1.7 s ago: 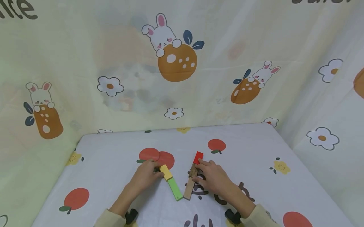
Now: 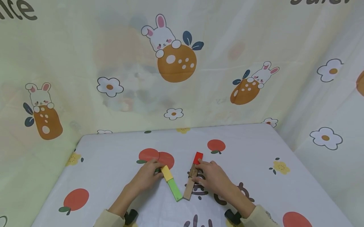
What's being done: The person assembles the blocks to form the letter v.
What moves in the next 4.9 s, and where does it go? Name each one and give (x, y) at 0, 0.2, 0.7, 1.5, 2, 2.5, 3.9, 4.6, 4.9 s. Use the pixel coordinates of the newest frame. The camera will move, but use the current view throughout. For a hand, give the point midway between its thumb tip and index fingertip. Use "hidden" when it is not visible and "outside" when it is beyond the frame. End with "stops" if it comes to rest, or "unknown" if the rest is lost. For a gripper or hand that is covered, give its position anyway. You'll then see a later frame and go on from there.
blue block: hidden hidden (141, 181) (141, 181) (141, 180) (143, 172) (158, 159) stops
left hand: (171, 169) (171, 167) (157, 168) (149, 178) (149, 178) (151, 171) (164, 158) stops

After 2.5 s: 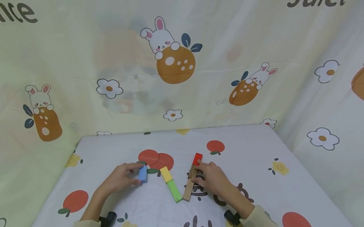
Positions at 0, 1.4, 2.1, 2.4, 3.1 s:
blue block: (143, 173) (157, 160) (158, 160) stops
left hand: (151, 172) (163, 159) (162, 157) (163, 158) (164, 158)

